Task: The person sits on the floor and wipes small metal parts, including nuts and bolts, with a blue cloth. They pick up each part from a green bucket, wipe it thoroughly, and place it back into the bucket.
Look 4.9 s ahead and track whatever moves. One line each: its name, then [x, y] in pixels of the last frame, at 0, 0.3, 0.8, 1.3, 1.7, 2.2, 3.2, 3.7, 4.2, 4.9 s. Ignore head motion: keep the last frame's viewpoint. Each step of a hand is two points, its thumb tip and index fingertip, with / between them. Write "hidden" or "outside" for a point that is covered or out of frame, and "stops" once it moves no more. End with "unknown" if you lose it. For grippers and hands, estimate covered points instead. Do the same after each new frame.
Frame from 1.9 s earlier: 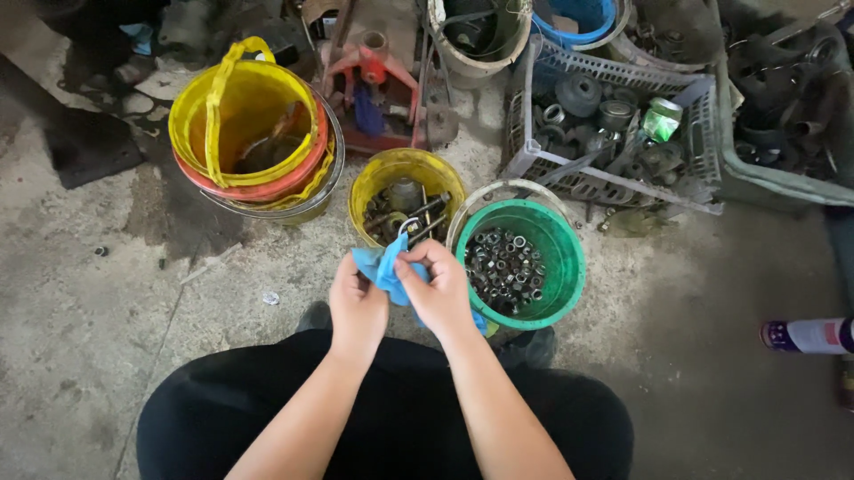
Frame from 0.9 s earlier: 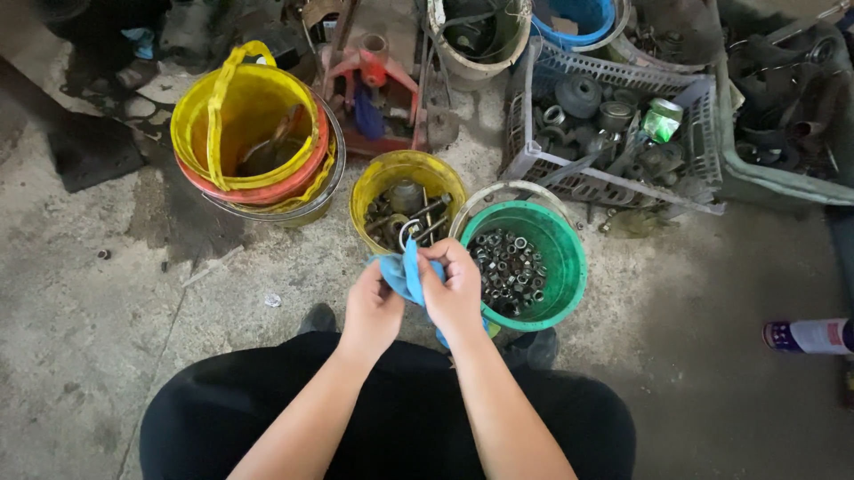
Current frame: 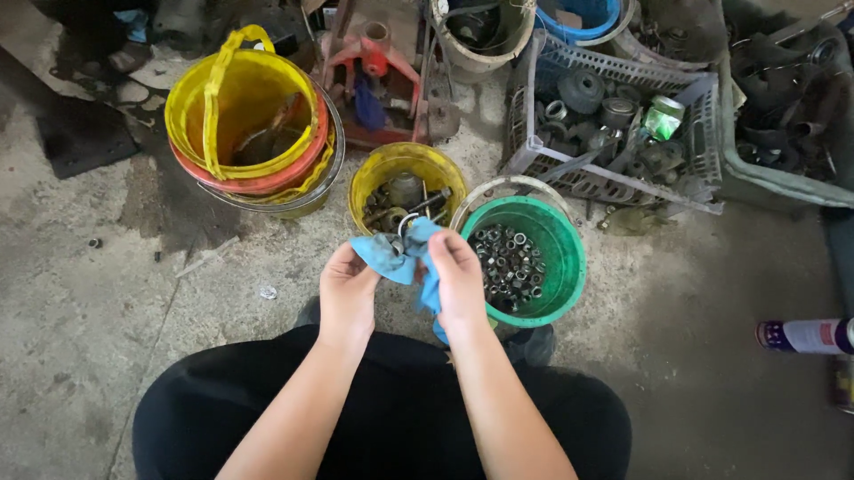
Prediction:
blue cloth: [407, 256] [405, 258] [429, 274] [422, 267] [423, 262] [417, 256] [424, 260] [403, 271] [402, 272] [401, 279]
small silver hex nut: hidden hidden [448, 234] [411, 254] [407, 252] [401, 254] [402, 255] [390, 261] hidden hidden
left hand: [386, 256]/[382, 243] [389, 259]/[386, 248] [399, 283]/[409, 275] [404, 265]/[397, 249] [400, 262]/[396, 245] [398, 260]/[393, 244] [401, 261]/[396, 249] [391, 256]/[396, 248] [389, 255]/[399, 259] [383, 252]/[390, 253]
right hand: [435, 238]/[429, 244] [406, 258]/[409, 252] [457, 233]/[446, 234] [420, 252]/[414, 252] [416, 261]/[422, 251] [411, 260]/[414, 256] [413, 260]/[418, 255] [397, 268]/[400, 255] [402, 263]/[405, 253] [422, 275]/[411, 260]

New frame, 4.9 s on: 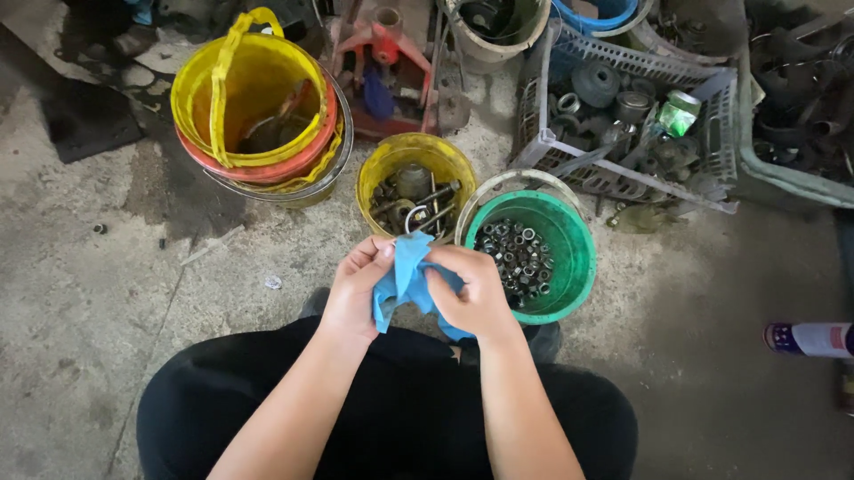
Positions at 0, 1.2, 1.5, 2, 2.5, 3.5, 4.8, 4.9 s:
right hand: [429, 273]/[418, 257] [418, 265]/[416, 250] [416, 268]/[416, 252] stops

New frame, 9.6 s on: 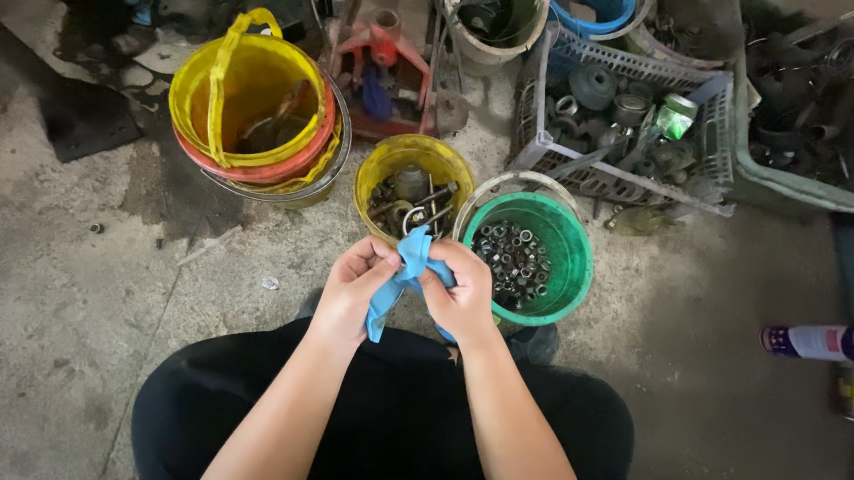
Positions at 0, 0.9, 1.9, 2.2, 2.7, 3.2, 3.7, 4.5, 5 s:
small silver hex nut: [400, 260] [399, 254] [398, 249] [403, 252] [400, 253] [394, 252] [393, 251] [393, 244] hidden
right hand: [413, 265]/[415, 254] [409, 263]/[413, 247] [411, 264]/[414, 253] [414, 260]/[419, 241] [414, 257]/[415, 253] [410, 262]/[414, 245] [408, 260]/[412, 243] [408, 256]/[416, 236] [404, 257]/[412, 248]

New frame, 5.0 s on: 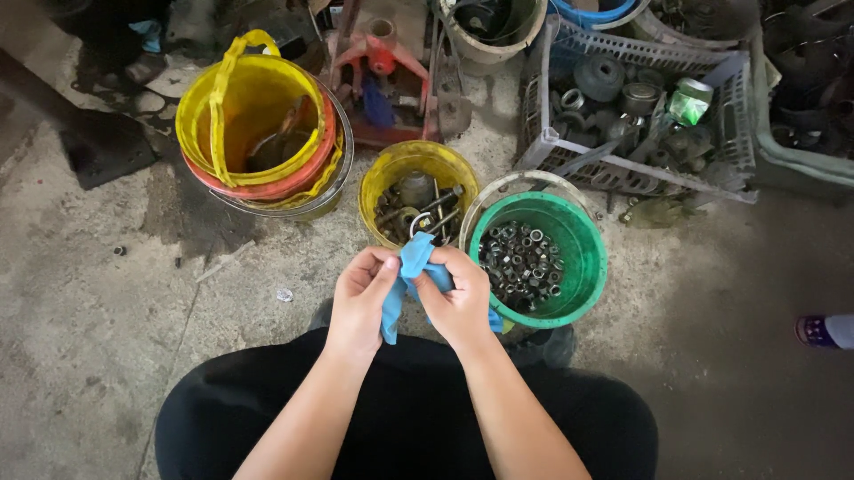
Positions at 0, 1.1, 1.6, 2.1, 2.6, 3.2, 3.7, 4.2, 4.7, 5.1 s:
blue cloth: [412, 275] [431, 294] [412, 286] [434, 298] [442, 274] [412, 291] [415, 286] [435, 298] [443, 293] [440, 285]
small silver hex nut: hidden [402, 264] [396, 262] [407, 263] [406, 271] hidden hidden [403, 253] [404, 249] [415, 249]
left hand: [391, 260]/[400, 261] [391, 276]/[395, 256] [397, 269]/[396, 255] [406, 272]/[405, 252] [412, 281]/[407, 266] [400, 265]/[414, 269] [399, 258]/[404, 253] [407, 260]/[401, 243] [408, 263]/[402, 236] [421, 258]/[414, 240]
right hand: [409, 269]/[416, 260] [431, 275]/[417, 274] [411, 276]/[411, 260] [433, 272]/[416, 274] [442, 267]/[442, 246] [419, 288]/[420, 263] [418, 278]/[416, 259] [436, 271]/[412, 260] [438, 263]/[421, 252] [444, 265]/[430, 253]

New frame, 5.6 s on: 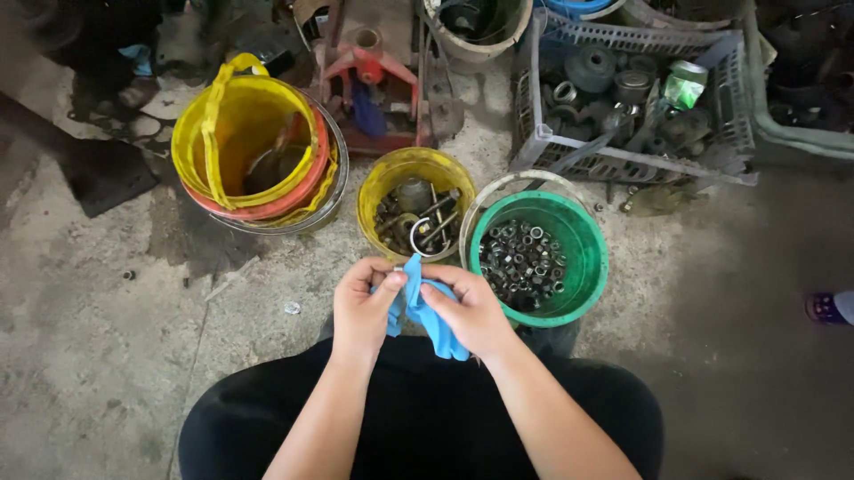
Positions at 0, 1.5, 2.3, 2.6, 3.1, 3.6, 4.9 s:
blue cloth: [426, 305] [414, 326] [391, 329] [407, 328] [411, 330] [378, 316] [390, 336]
small silver hex nut: [399, 269] [383, 267] [372, 276] [384, 268] [390, 273] hidden [392, 280]
left hand: [403, 276]/[399, 272] [384, 272]/[385, 253] [376, 282]/[368, 277] [382, 277]/[389, 254] [385, 277]/[398, 256] [365, 278]/[361, 283] [381, 281]/[385, 276]
right hand: [423, 290]/[412, 272] [420, 303]/[390, 278] [394, 330]/[381, 317] [413, 309]/[389, 285] [420, 307]/[386, 281] [398, 325]/[377, 290] [386, 334]/[375, 315]

